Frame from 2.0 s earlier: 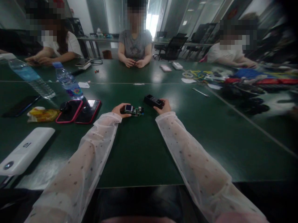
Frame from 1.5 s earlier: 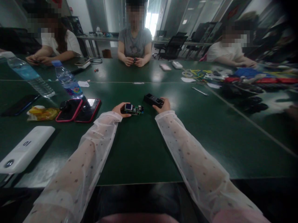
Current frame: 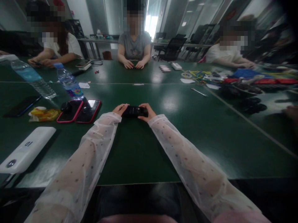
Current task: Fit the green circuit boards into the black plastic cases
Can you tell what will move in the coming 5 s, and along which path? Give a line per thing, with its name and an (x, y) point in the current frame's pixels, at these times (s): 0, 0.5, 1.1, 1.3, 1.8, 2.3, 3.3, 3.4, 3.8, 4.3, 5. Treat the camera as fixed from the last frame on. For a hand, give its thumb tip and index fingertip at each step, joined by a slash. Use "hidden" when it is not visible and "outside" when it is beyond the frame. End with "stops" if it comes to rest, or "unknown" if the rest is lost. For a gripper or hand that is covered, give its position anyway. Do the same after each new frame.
right hand: (139, 118)/(139, 107) (139, 118)/(139, 107) (138, 118)/(140, 107) (138, 118)/(139, 108) (138, 118)/(139, 107) (138, 115)/(140, 106) (141, 109)/(143, 106) (141, 109)/(143, 106) (139, 110)/(142, 106) (139, 110)/(143, 107) (138, 116)/(140, 108)

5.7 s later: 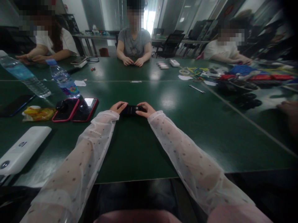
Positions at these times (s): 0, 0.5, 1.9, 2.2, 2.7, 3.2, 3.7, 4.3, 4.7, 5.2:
black plastic case: (133, 110) (132, 110) (150, 96) (148, 100) (148, 100) (148, 100) (148, 100) (147, 98) (135, 104) (133, 109)
left hand: (127, 103)/(128, 104) (125, 101)/(127, 104) (129, 114)/(127, 104) (129, 114)/(127, 105) (129, 114)/(127, 105) (129, 114)/(127, 105) (129, 114)/(127, 105) (128, 114)/(127, 105) (129, 114)/(127, 105) (122, 100)/(126, 102)
right hand: (135, 113)/(138, 106) (135, 116)/(136, 106) (150, 102)/(156, 96) (149, 105)/(153, 99) (148, 106)/(153, 98) (148, 106)/(153, 98) (148, 106)/(153, 97) (147, 103)/(153, 96) (137, 110)/(139, 100) (136, 115)/(136, 105)

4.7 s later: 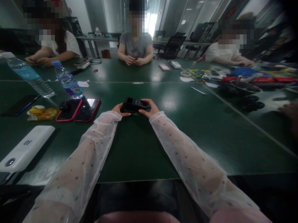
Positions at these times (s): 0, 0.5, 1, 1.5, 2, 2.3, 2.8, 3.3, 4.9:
black plastic case: (137, 105) (135, 110) (133, 111) (133, 111) (134, 112) (133, 111) (133, 109) (136, 108) (149, 102)
left hand: (131, 115)/(129, 106) (125, 101)/(128, 102) (129, 102)/(130, 105) (128, 103)/(130, 105) (129, 103)/(130, 105) (129, 103)/(130, 105) (127, 102)/(129, 104) (131, 109)/(129, 103) (131, 114)/(130, 106)
right hand: (139, 111)/(141, 101) (137, 116)/(138, 106) stops

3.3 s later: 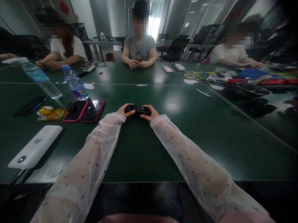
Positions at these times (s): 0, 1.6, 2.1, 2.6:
black plastic case: (140, 110) (152, 104) stops

